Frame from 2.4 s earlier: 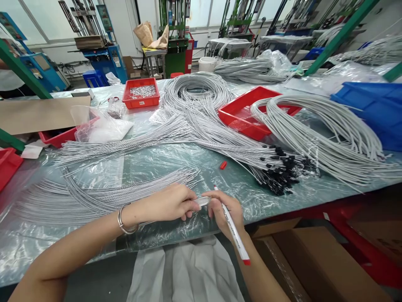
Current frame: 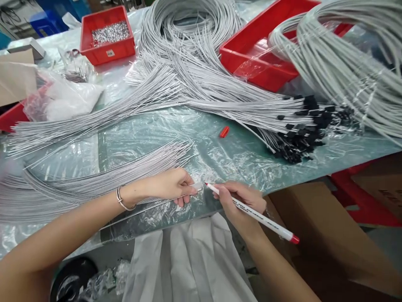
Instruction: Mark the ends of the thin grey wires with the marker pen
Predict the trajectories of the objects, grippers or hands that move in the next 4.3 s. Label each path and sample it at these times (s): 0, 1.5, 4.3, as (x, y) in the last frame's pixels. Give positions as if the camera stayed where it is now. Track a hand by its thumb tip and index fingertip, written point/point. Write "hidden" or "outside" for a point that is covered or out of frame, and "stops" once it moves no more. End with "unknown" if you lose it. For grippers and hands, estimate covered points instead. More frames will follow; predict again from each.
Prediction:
white marker pen with red end: (252, 213) (246, 218) hidden
left hand: (203, 194)/(190, 202) (200, 193)/(189, 202) (109, 120)/(110, 118)
right hand: (219, 187)/(214, 192) (213, 189)/(217, 206) unknown

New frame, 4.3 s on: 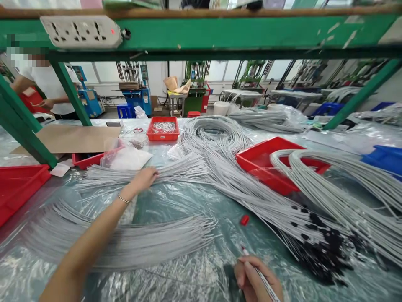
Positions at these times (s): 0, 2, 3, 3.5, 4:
small bunch of thin grey wires: (160, 172) (210, 283) hidden hidden hidden
left hand: (161, 181)/(159, 178) (209, 291)/outside unknown

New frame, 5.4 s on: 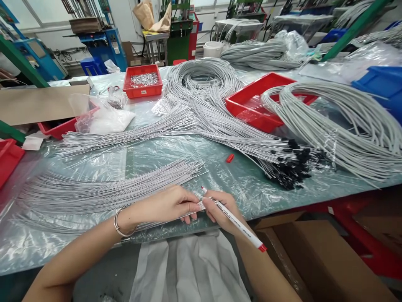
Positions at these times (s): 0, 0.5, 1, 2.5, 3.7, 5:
white marker pen with red end: (234, 220) (233, 219) (237, 219) (237, 224) (238, 232) (251, 225)
small bunch of thin grey wires: (200, 205) (200, 203) (201, 196) (204, 203) (212, 194) (207, 203)
left hand: (206, 208)/(200, 221) (202, 209)/(194, 219) (202, 201)/(195, 216) (207, 206)/(197, 222) (219, 195)/(209, 211) (213, 206)/(203, 217)
right hand: (201, 198)/(210, 215) (202, 196)/(212, 214) (211, 193)/(205, 190) (208, 195)/(213, 211) (223, 203)/(220, 181) (223, 202)/(225, 217)

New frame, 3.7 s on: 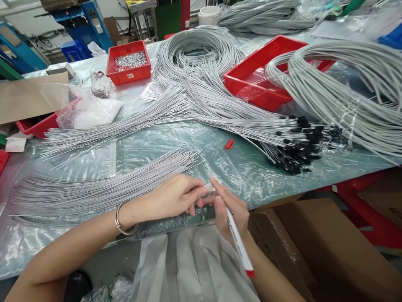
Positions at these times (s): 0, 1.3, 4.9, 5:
white marker pen with red end: (235, 232) (250, 219) hidden (230, 192)
small bunch of thin grey wires: (207, 190) (202, 197) hidden hidden
left hand: (213, 191)/(204, 208) (209, 199)/(198, 212) (136, 167)/(131, 168) (135, 170)/(130, 175)
right hand: (219, 199)/(214, 175) (220, 195)/(223, 211) unknown

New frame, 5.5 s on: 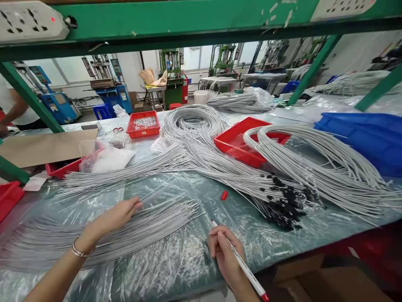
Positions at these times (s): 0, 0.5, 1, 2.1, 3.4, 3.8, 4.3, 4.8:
white marker pen with red end: (241, 262) (236, 260) (191, 256) (298, 266) (243, 275) (245, 276) (257, 278) (230, 296)
small bunch of thin grey wires: (144, 199) (151, 204) (151, 203) (199, 243) (206, 253) (207, 251) (204, 236) (206, 237)
left hand: (142, 204)/(141, 212) (148, 206)/(147, 217) (148, 204)/(147, 214) (194, 248)/(186, 257) (208, 253)/(205, 264) (206, 253)/(207, 261) (206, 247)/(197, 263) (211, 243)/(202, 259)
right hand: (219, 230)/(210, 237) (212, 231)/(206, 235) (187, 242)/(187, 247) (262, 226)/(252, 206) (208, 243)/(215, 266) (209, 243)/(221, 271) (225, 236)/(219, 218) (209, 253)/(220, 229)

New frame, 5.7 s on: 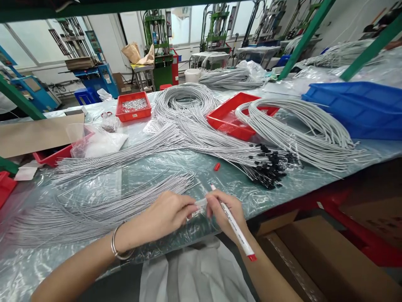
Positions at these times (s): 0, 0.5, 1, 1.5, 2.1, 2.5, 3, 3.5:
white marker pen with red end: (234, 223) (221, 239) (232, 232) (221, 230) (257, 214) (242, 221) (238, 222) (242, 224)
small bunch of thin grey wires: (199, 205) (201, 197) (205, 196) (209, 195) (204, 206) stops
left hand: (198, 208)/(192, 222) (203, 198)/(197, 213) (207, 198)/(200, 213) (212, 195)/(207, 209) (209, 206)/(199, 217) (210, 208)/(200, 220) stops
right hand: (207, 199)/(205, 208) (203, 208)/(206, 186) (211, 205)/(214, 183) (209, 205)/(216, 183) (243, 197)/(229, 192) (218, 203)/(218, 212) (215, 204)/(214, 213) (217, 206)/(221, 220)

